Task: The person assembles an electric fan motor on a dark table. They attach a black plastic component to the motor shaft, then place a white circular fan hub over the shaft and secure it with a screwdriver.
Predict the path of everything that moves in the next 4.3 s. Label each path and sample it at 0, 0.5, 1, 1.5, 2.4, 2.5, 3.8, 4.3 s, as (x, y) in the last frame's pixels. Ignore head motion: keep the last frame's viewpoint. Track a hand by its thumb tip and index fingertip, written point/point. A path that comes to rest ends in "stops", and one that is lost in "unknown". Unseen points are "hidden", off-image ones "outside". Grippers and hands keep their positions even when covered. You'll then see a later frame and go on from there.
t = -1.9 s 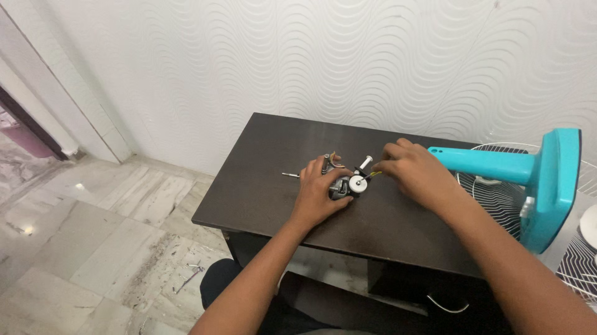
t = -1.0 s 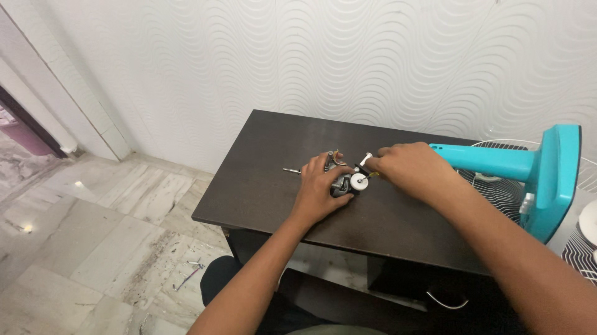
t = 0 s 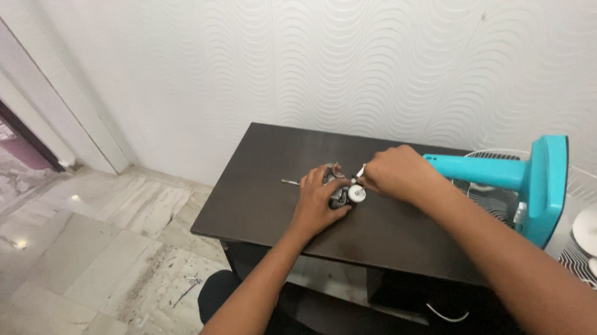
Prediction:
right hand: (362, 182)/(380, 180) (358, 184)/(376, 179) (368, 184)/(381, 178) (366, 182)/(384, 177) (369, 184)/(383, 175) (368, 183)/(385, 178) (375, 196)/(379, 190) (389, 205)/(390, 205)

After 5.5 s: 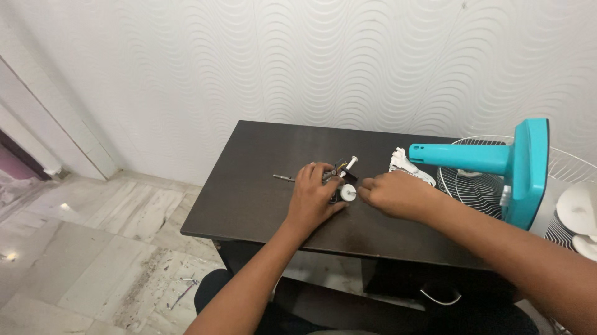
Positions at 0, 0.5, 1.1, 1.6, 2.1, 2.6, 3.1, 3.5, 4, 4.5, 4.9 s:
grey fan motor with black gearbox and white wheel: (326, 185) (326, 186) (325, 185) (322, 185) (313, 185) (312, 188) (304, 190) (302, 192) (302, 191) (303, 186) (304, 178)
yellow screwdriver: hidden hidden hidden (374, 202) (387, 203) (387, 205) (388, 206) (389, 206) (383, 206) (399, 210) (399, 210)
white pin with black plastic cover: (348, 170) (348, 170) (348, 170) (348, 170) (348, 170) (348, 170) (348, 170) (348, 170) (348, 170) (353, 173) (351, 185)
left hand: (343, 204)/(340, 181) (345, 201)/(340, 180) (344, 200)/(341, 180) (341, 202)/(338, 181) (325, 211)/(326, 179) (322, 220)/(324, 183) (303, 211)/(301, 195) (290, 201)/(294, 182) (311, 193)/(290, 148) (318, 199)/(298, 167) (304, 166)/(298, 164)
right hand: (375, 198)/(371, 193) (362, 196)/(370, 196) (359, 194)/(359, 191) (364, 204)/(364, 200) (382, 208)/(381, 196) (382, 212)/(383, 201) (383, 211)/(384, 200) (385, 211)/(385, 200) (373, 205)/(377, 187) (349, 186)/(349, 168) (350, 195)/(349, 181)

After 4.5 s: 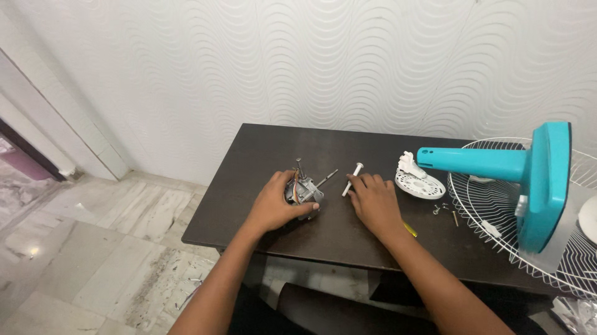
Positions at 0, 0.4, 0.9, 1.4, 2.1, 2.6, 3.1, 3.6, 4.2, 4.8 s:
grey fan motor with black gearbox and white wheel: (301, 195) (303, 186) (296, 170) (300, 175) (299, 176) (300, 176) (300, 175) (305, 177) (313, 180) (317, 181)
white pin with black plastic cover: (353, 181) (351, 193) (349, 195) (352, 194) (353, 197) (353, 197) (351, 199) (333, 198) (318, 202) (319, 205)
left hand: (316, 208)/(296, 175) (302, 174)/(297, 171) (274, 163)/(302, 159) (279, 163)/(309, 159) (277, 164)/(308, 160) (279, 164)/(308, 160) (279, 164)/(307, 159) (283, 166)/(310, 168) (294, 165)/(319, 170) (299, 166)/(321, 170)
right hand: (350, 194)/(349, 175) (350, 203)/(349, 188) (346, 203)/(350, 190) (350, 201)/(353, 193) (349, 205)/(352, 195) (347, 204)/(351, 184) (340, 209)/(348, 186) (324, 208)/(335, 182) (311, 212)/(321, 186) (314, 217)/(324, 194)

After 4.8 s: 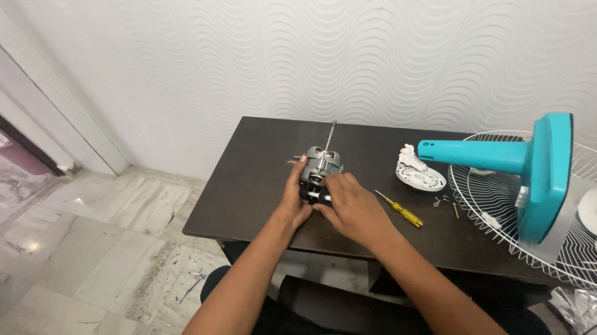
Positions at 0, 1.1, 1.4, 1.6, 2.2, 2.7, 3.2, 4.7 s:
white pin with black plastic cover: (323, 196) (340, 186) (340, 187) (341, 187) (354, 191) (346, 176) (358, 164) (355, 183)
left hand: (302, 157)/(324, 161) (313, 161)/(302, 157) (311, 161)/(308, 160) (311, 161)/(307, 161) (314, 161)/(315, 154) (307, 163)/(317, 157) (312, 166)/(312, 159) (333, 178)/(299, 156)
right hand: (318, 208)/(328, 186) (340, 197)/(351, 176) (338, 197)/(347, 175) (341, 195)/(348, 176) (357, 200)/(358, 180) (348, 184)/(351, 172) (358, 172)/(362, 162) (349, 190)/(360, 183)

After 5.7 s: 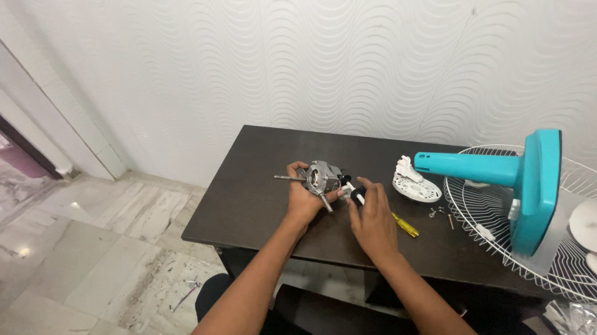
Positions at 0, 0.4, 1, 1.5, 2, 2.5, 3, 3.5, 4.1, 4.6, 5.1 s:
grey fan motor with black gearbox and white wheel: (324, 179) (325, 178) (317, 177) (316, 177) (310, 177) (311, 177) (281, 176) (294, 179) (303, 178) (327, 179) (323, 176)
white pin with black plastic cover: (356, 195) (356, 192) (381, 180) (363, 186) (360, 192) (354, 198) (349, 203) (352, 198) (359, 198) (357, 203) (357, 203)
left hand: (343, 193)/(309, 166) (344, 190)/(310, 167) (318, 173)/(301, 164) (314, 170)/(298, 164) (308, 167)/(297, 166) (286, 162)/(314, 165) (269, 168)/(301, 161) (272, 163)/(314, 168) (279, 162)/(308, 167) (335, 189)/(321, 170) (329, 180)/(308, 161)
right hand: (349, 199)/(361, 178) (354, 201)/(358, 186) (373, 181)/(385, 173) (364, 192)/(366, 186) (359, 195)/(358, 186) (351, 201)/(352, 191) (341, 211)/(343, 194) (341, 212)/(342, 200) (339, 210)/(346, 187) (348, 202)/(362, 173) (348, 206)/(358, 180)

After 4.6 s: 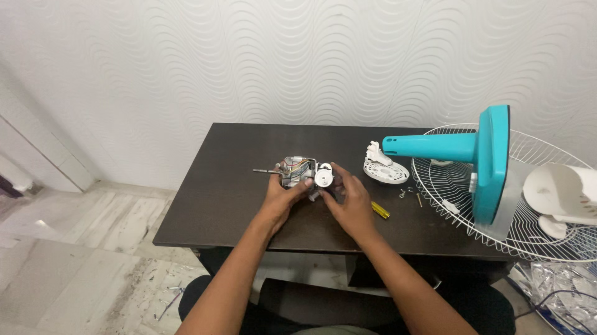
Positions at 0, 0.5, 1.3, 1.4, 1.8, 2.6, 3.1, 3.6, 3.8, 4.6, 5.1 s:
grey fan motor with black gearbox and white wheel: (300, 173) (295, 170) (302, 177) (300, 176) (289, 176) (306, 184) (308, 181) (301, 173) (293, 170) (291, 175) (303, 181)
white pin with black plastic cover: (318, 194) (318, 194) (318, 194) (318, 194) (337, 191) stops
left hand: (308, 182)/(294, 164) (301, 173)/(281, 157) (310, 177)/(288, 166) (306, 176)/(284, 168) (275, 172)/(269, 158) (313, 214)/(302, 159) (305, 199)/(294, 161) (297, 193)/(286, 163) (297, 184)/(284, 161) (294, 193)/(275, 162) (302, 202)/(289, 165)
right hand: (322, 194)/(333, 164) (322, 198)/(329, 171) (325, 199)/(323, 180) (328, 198)/(327, 181) (347, 196)/(336, 183) (326, 199)/(332, 185) (332, 199)/(334, 184) (331, 199)/(333, 185) (332, 200)/(333, 185) (378, 184)/(382, 172) (416, 192)/(409, 186)

